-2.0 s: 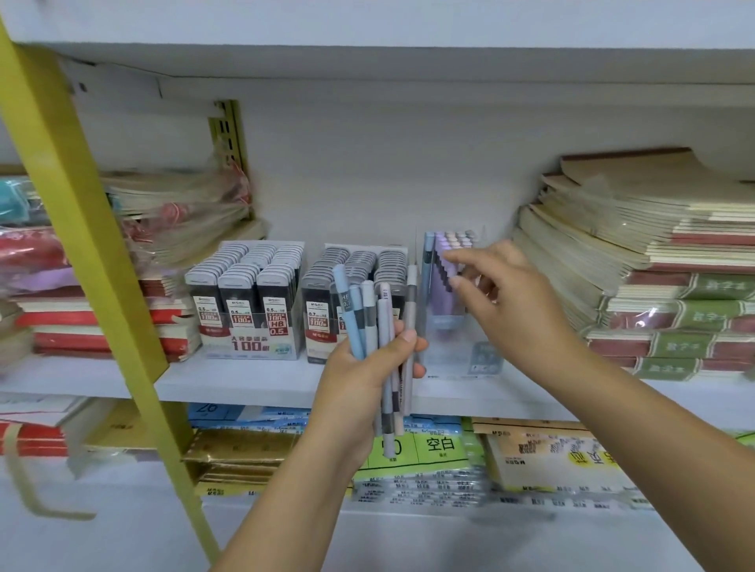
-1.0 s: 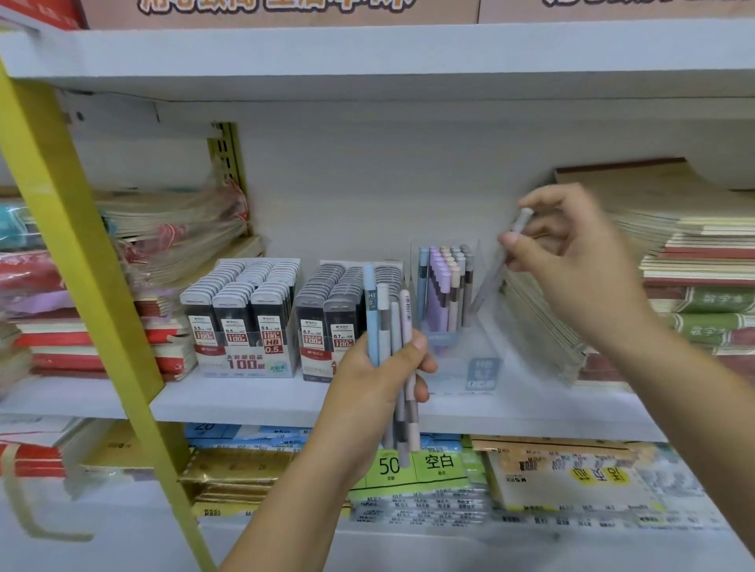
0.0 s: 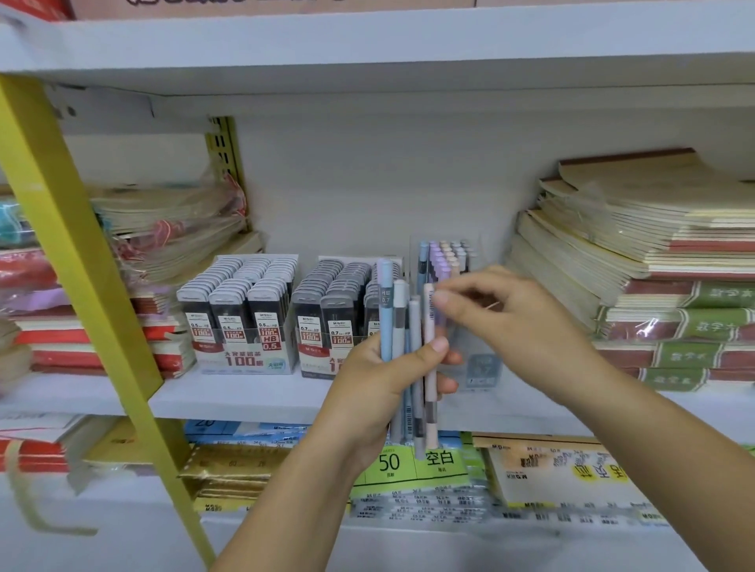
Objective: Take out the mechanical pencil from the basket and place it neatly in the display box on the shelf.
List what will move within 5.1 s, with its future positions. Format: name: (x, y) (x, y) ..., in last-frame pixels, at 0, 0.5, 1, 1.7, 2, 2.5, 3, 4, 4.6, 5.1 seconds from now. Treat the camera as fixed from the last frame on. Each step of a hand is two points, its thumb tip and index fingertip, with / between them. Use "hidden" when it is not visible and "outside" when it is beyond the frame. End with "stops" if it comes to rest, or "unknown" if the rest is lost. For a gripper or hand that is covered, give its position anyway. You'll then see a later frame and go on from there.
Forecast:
bunch of pastel mechanical pencils: (403, 356) (390, 344) (387, 355) (386, 355) (385, 356) (393, 360) (412, 354) (394, 350) (422, 356) (406, 351)
pale pink mechanical pencil: (429, 366) (494, 385) (504, 290) (479, 290) (471, 293) (471, 299) hidden hidden hidden hidden
grey mechanical pencil: hidden hidden hidden hidden (405, 371) (416, 374) (438, 370) (475, 291) hidden hidden
light grey mechanical pencil: hidden hidden hidden hidden hidden (406, 383) (425, 379) (411, 374) (439, 385) (515, 257)
left hand: (444, 342)/(444, 332) (437, 329)/(438, 326) (420, 332)/(421, 337) (409, 333)/(416, 330) (413, 338)/(417, 329) (424, 338)/(427, 326) (450, 338)/(452, 322) (424, 331)/(431, 327) (469, 358)/(466, 350) (434, 332)/(437, 333)
right hand: (434, 299)/(429, 294) (440, 343)/(428, 335) (545, 267)/(547, 240) (475, 269)/(495, 252) (468, 270)/(483, 250) (469, 274)/(482, 253) (453, 303)/(442, 290) (473, 264)/(481, 250) (439, 327)/(440, 326) (532, 219)/(535, 201)

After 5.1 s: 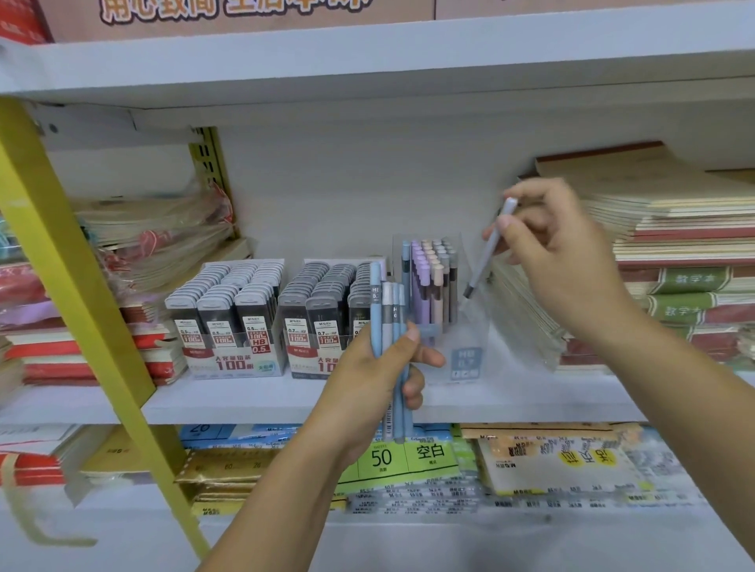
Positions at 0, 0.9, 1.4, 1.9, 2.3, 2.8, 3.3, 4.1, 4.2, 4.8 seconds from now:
bunch of pastel mechanical pencils: (389, 348) (373, 323) (377, 338) (380, 340) (346, 339) (330, 345) (338, 345) (356, 335) stops
light grey mechanical pencil: (488, 252) (488, 284) (468, 287) (455, 295) hidden hidden hidden hidden hidden hidden
blue mechanical pencil: hidden hidden (397, 346) (409, 347) (434, 250) (395, 281) (392, 292) hidden hidden hidden
blue mechanical pencil: hidden hidden hidden hidden hidden hidden (354, 353) (409, 248) (403, 263) (402, 291)
blue mechanical pencil: hidden hidden hidden hidden hidden hidden (322, 334) (347, 330) stops
left hand: (415, 328)/(419, 329) (404, 304)/(413, 306) (401, 326)/(412, 315) (415, 334)/(422, 324) (374, 324)/(386, 322) (349, 339)/(361, 328) (362, 331)/(373, 324) (377, 321)/(392, 313) (380, 323)/(395, 318) (382, 340)/(403, 343)
right hand: (503, 216)/(504, 198) (527, 278)/(517, 260) (468, 268)/(464, 250) (453, 266)/(451, 253) (449, 207)/(457, 181) (400, 250)/(399, 235) (399, 242)/(405, 249) (414, 205)/(412, 193) (402, 226)/(400, 213) (398, 248)/(403, 245)

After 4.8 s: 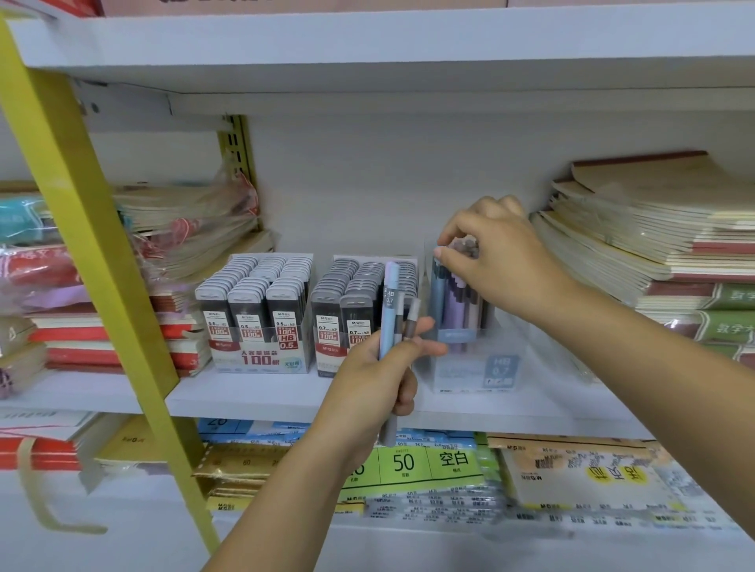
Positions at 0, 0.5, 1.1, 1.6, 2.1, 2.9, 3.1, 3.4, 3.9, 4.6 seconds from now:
bunch of pastel mechanical pencils: (393, 342) (406, 346) (404, 343) (407, 344) (407, 345) (432, 345) (434, 347) (419, 345) (417, 342) (430, 340)
grey mechanical pencil: hidden (424, 364) (517, 261) (499, 292) (500, 287) hidden hidden hidden hidden hidden
light grey mechanical pencil: hidden (412, 363) (411, 366) (416, 365) (416, 365) (442, 363) (467, 353) (554, 257) (511, 297) (502, 309)
purple mechanical pencil: hidden (404, 328) (410, 332) (410, 334) (409, 337) (436, 339) (442, 340) (426, 345) (424, 339) (441, 332)
blue mechanical pencil: (387, 334) (393, 331) (396, 340) (399, 340) (398, 340) (421, 341) (426, 344) (414, 348) (411, 342) (423, 339)
left hand: (417, 342)/(440, 347) (435, 336)/(457, 341) (429, 332)/(449, 329) (430, 336)/(457, 331) (428, 342)/(452, 330) (462, 342)/(483, 347) (470, 351)/(498, 349) (449, 347)/(471, 346) (433, 330)/(456, 331) (448, 329)/(473, 319)
right hand: (436, 248)/(441, 246) (423, 313)/(413, 290) (527, 228)/(526, 209) (500, 262)/(501, 245) (500, 258)/(501, 241) (477, 302)/(465, 296) (482, 299)/(475, 289) (578, 222)/(580, 204) (510, 269)/(503, 261) (506, 265)/(499, 248)

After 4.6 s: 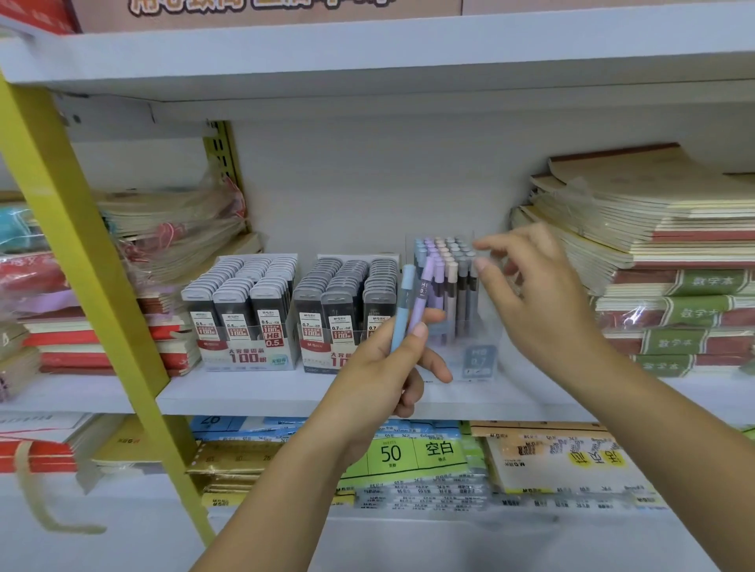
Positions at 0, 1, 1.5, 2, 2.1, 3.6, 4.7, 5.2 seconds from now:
purple mechanical pencil: (414, 324) (450, 291) (439, 309) hidden hidden hidden hidden hidden
blue mechanical pencil: (399, 331) (391, 337) (406, 326) (475, 265) (457, 252) hidden hidden hidden
left hand: (423, 321)/(446, 311) (396, 334)/(419, 331) (410, 330)/(434, 320) (418, 335)/(422, 313) (413, 336)/(407, 305) outside outside outside
right hand: (478, 259)/(471, 242) (452, 278)/(454, 244) (452, 273)/(444, 250) (508, 225)/(521, 198) (479, 213)/(489, 187) outside outside outside

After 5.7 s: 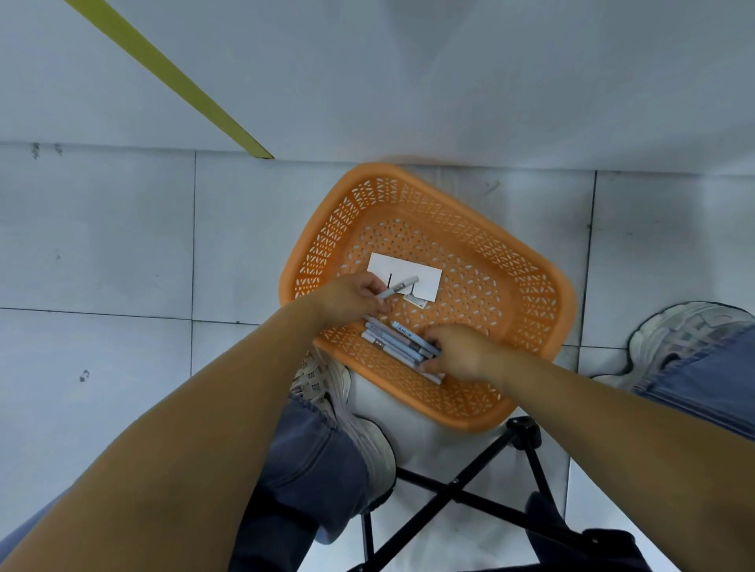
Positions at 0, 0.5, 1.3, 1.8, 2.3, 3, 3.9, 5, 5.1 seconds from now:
orange plastic basket: (426, 296) (421, 311) (423, 324) (510, 500) hidden hidden hidden hidden hidden
bunch of grey and blue mechanical pencils: (403, 346) (388, 357) (443, 302) hidden hidden hidden hidden hidden hidden
left hand: (388, 306)/(388, 299) (382, 314)/(386, 307) (442, 281)/(438, 285) (745, 13)/(605, 11) unknown
right hand: (416, 367)/(419, 351) (396, 385)/(402, 369) (454, 321)/(455, 319) unknown

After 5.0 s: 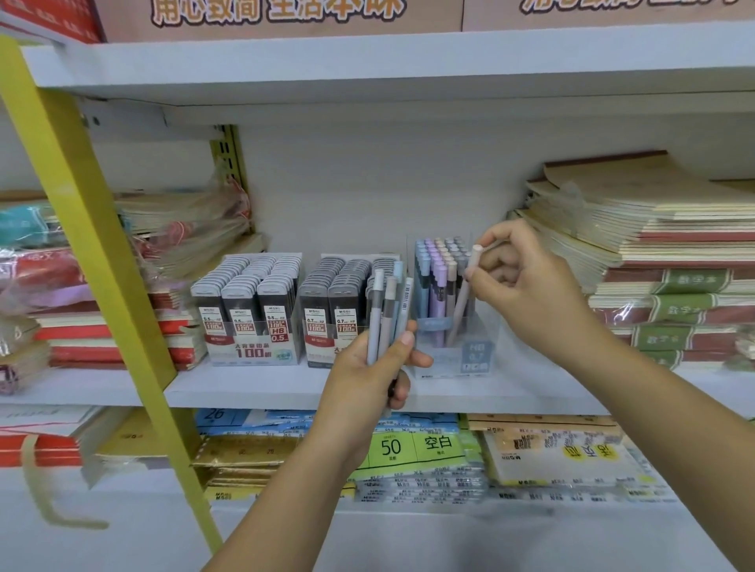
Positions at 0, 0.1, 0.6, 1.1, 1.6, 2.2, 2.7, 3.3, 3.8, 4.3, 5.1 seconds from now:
bunch of grey and blue mechanical pencils: (387, 331) (388, 331) (399, 328) (391, 305) (393, 322) (395, 323) (398, 322) (374, 323) (360, 329) (383, 324) hidden
light grey mechanical pencil: (400, 336) (402, 335) (411, 343) (480, 375) (517, 268) (480, 295) (480, 300) hidden hidden hidden hidden
blue mechanical pencil: (393, 321) (394, 320) (403, 322) (404, 303) (407, 316) (407, 318) (409, 316) (472, 260) (422, 293) (422, 302) hidden
grey mechanical pencil: hidden hidden hidden hidden hidden hidden hidden (380, 323) (366, 328) (389, 323) (475, 297)
light grey mechanical pencil: hidden hidden hidden hidden hidden hidden hidden (369, 324) (357, 329) (377, 324) (410, 325)
left hand: (408, 331)/(416, 322) (411, 330)/(419, 320) (423, 337)/(435, 326) (428, 311)/(432, 312) (408, 320)/(422, 324) (404, 321)/(420, 318) (408, 321)/(422, 315) (385, 322)/(401, 315) (370, 329)/(388, 321) (397, 326)/(421, 315) (406, 324)/(433, 325)
right hand: (465, 267)/(477, 244) (465, 265)/(476, 241) (445, 282)/(443, 269) (438, 327)/(430, 341) (549, 250)/(548, 229) (485, 269)/(473, 251) (475, 280)/(473, 254) (489, 226)/(504, 199) (424, 273)/(427, 252) (429, 269)/(421, 245) (479, 274)/(481, 255)

